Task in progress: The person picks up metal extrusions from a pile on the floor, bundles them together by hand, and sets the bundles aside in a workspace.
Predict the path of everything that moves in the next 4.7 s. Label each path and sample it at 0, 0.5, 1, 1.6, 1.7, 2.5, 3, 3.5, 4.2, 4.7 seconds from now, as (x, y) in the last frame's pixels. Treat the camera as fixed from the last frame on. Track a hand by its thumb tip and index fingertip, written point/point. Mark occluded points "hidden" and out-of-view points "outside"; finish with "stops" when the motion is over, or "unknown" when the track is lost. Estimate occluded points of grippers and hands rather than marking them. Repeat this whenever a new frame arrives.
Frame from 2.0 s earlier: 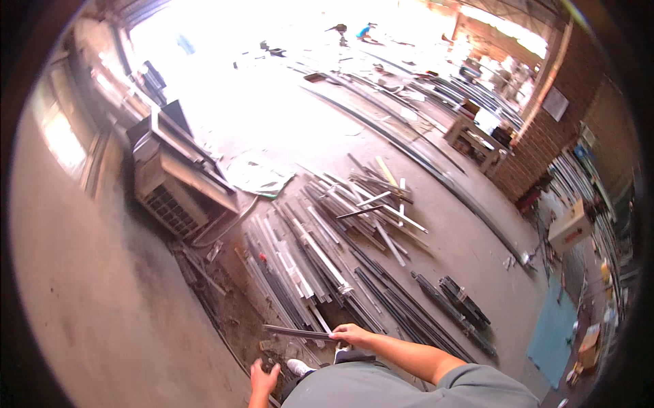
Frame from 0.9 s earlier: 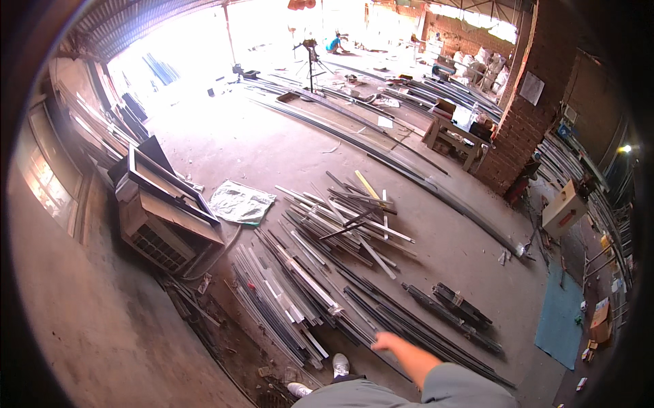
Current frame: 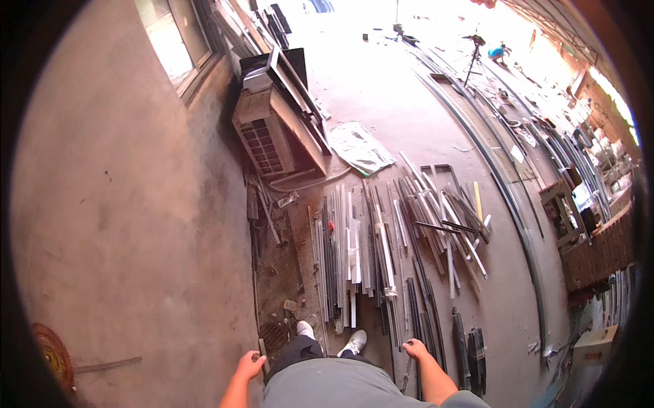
flat gray metal extrusion: hidden hidden hidden hidden hidden (263, 228) (262, 234) (249, 221) (264, 193) (277, 196)
left hand: (262, 360)/(254, 356) (247, 348)/(244, 347) (223, 286)/(223, 286) (224, 279)/(224, 282) (227, 262)/(225, 264) (255, 248)/(252, 248) (261, 252)/(256, 251) (250, 238)/(252, 242) (265, 207)/(267, 211) (274, 213)/(277, 216)
right hand: (397, 345)/(402, 343) (380, 329)/(386, 327) (331, 282)/(338, 277) (336, 271)/(343, 270) (327, 246)/(334, 244) (310, 249)/(320, 249) (310, 247)/(317, 250) (281, 249)/(285, 250) (264, 222)/(265, 227) (268, 226)/(269, 231)

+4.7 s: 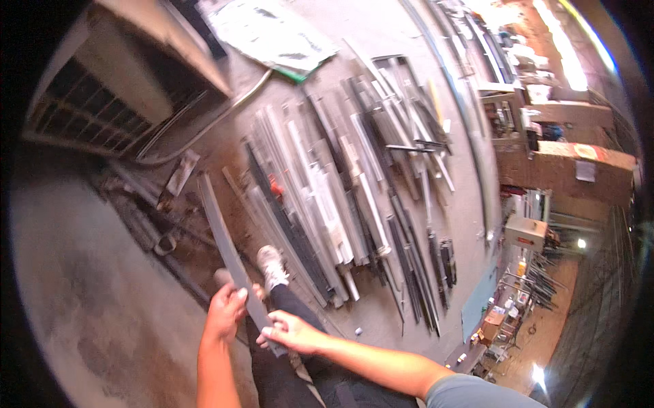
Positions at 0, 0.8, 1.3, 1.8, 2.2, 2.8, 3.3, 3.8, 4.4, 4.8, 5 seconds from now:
flat gray metal extrusion: (236, 265) (442, 149) (420, 100) hidden hidden hidden hidden hidden hidden hidden hidden
bronze rectangular metal extrusion: (142, 181) (142, 181) (142, 181) (142, 181) (142, 181) (145, 179) (147, 177) (148, 178) (189, 214) (176, 212) (185, 208)
left hand: (246, 291)/(250, 284) (238, 317)/(224, 299) (260, 315)/(248, 302) (214, 284)/(216, 279) (172, 238)/(172, 234) (109, 228)/(112, 222) (106, 221)/(110, 216) (141, 210)/(144, 206) (155, 189)/(154, 187) (158, 188)/(142, 190) (164, 185)/(149, 186)
right hand: (265, 330)/(262, 325) (451, 191)/(462, 178) (289, 307)/(288, 289) (257, 242)/(258, 227) (207, 206)/(206, 195) (168, 190)/(171, 182) (163, 189)/(168, 178) (167, 199)/(171, 189) (210, 228)/(213, 222) (196, 225)/(197, 231) (195, 220)/(193, 228)

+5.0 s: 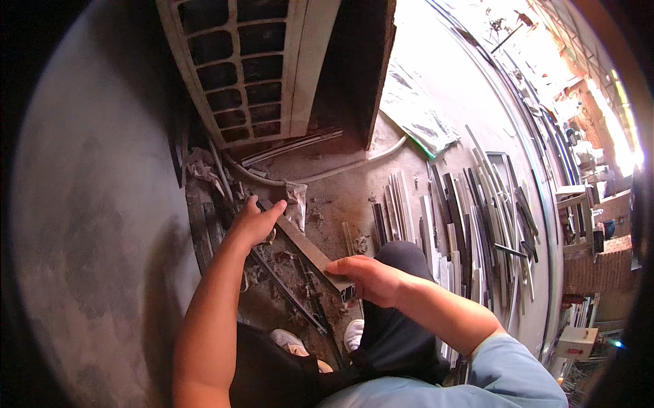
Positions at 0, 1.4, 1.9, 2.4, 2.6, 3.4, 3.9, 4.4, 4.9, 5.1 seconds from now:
bronze rectangular metal extrusion: (305, 245) (472, 175) (531, 210) hidden hidden hidden hidden hidden hidden hidden
short silver metal channel: (293, 147) (293, 147) (293, 147) (293, 147) (293, 147) (292, 150) (290, 165) (389, 209) (494, 218) hidden
left hand: (283, 203)/(251, 199) (274, 202)/(253, 189) (262, 207)/(248, 197) (217, 175)/(207, 179) (203, 173)/(196, 180) (237, 232)/(224, 223) (242, 217)/(230, 208) (274, 196)/(262, 188) (256, 194)/(249, 189) (251, 190)/(244, 185)
right hand: (332, 265)/(318, 275) (483, 203)/(472, 200) (483, 244)/(486, 245) (358, 204)/(359, 193) (323, 197)/(324, 185) (300, 157)/(301, 142) (311, 177)/(309, 166) (384, 218)/(377, 217) (476, 226)/(482, 219) (537, 227)/(543, 228)

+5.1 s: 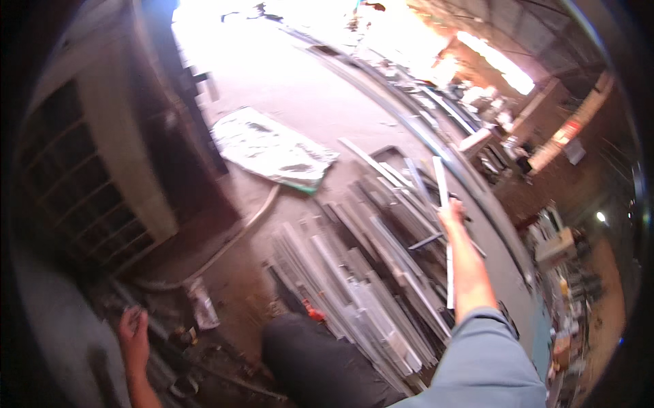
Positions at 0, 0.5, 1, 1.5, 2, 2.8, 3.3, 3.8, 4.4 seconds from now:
dusty black metal extrusion: (219, 374) (219, 374) (208, 366) (211, 363) (195, 335) (140, 308) (167, 293) (337, 293) hidden
left hand: (146, 311)/(142, 305) (102, 308)/(102, 307) (99, 312)/(100, 312) (109, 299)/(110, 298) (115, 299)/(115, 297) (128, 305)/(122, 301) (124, 295)/(121, 291) (123, 295)/(120, 290) (113, 298)/(110, 292)
right hand: (446, 211)/(453, 208) (229, 317)/(221, 301) (215, 377)/(217, 362) (220, 376)/(223, 359) (198, 350)/(206, 333) (169, 313)/(161, 302) (182, 303)/(177, 284) (352, 316)/(355, 305) (221, 314)/(213, 299)

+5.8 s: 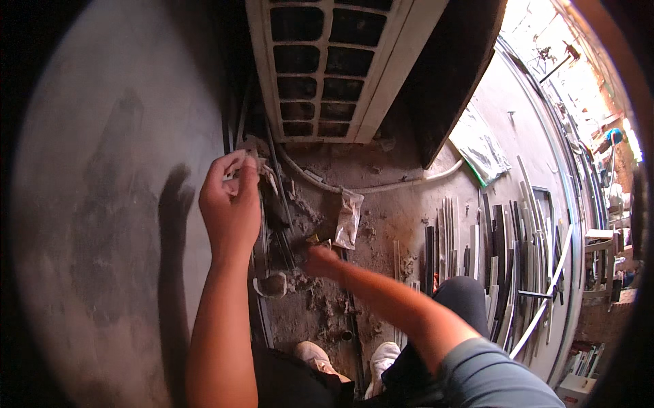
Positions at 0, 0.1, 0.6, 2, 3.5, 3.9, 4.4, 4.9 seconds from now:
wide dark flat metal panel: (277, 182) (277, 182) (277, 170) (274, 245) (533, 285) (457, 153) hidden hidden
left hand: (250, 160)/(244, 157) (226, 164)/(222, 160) (208, 168)/(208, 165) (217, 166)/(216, 166) (275, 154)/(291, 140) (274, 191)/(316, 192) (318, 214)/(312, 229) (336, 224)/(324, 223)
right hand: (310, 261)/(316, 256) (282, 254)/(288, 251) (282, 225)/(295, 217) (359, 341)/(365, 337) (511, 339)/(507, 335) (508, 326)/(499, 317) (528, 24)/(496, 20) unknown

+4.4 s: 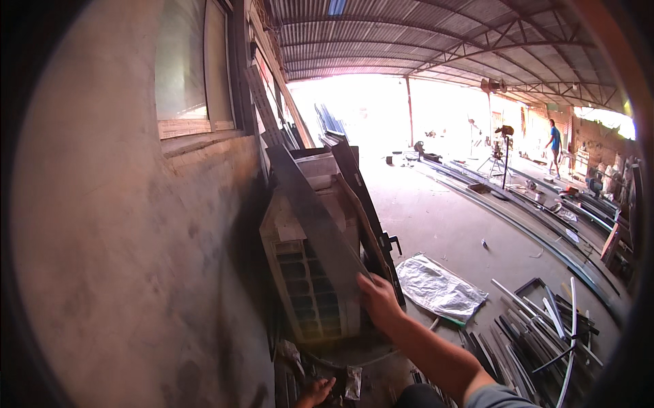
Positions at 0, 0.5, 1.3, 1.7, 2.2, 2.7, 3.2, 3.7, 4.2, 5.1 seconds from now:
crumpled dirty rag: (289, 353) (289, 353) (289, 353) (289, 353) (289, 353) (289, 353) (289, 353) (291, 347) (292, 347) (310, 358)
left hand: (332, 377)/(330, 388) (341, 380)/(336, 382) (281, 350)/(272, 345) (281, 345)/(280, 345) (290, 337)/(288, 334) (290, 359)/(277, 350) (296, 371)/(283, 360) (291, 345)/(288, 344) (299, 355)/(291, 349) (334, 377)/(332, 375)
right hand: (364, 276)/(357, 278) (315, 241)/(311, 235) (343, 382)/(341, 382) (339, 394)/(338, 390) (336, 398)/(336, 394) (333, 403)/(332, 399) outside/(330, 405) outside outside outside

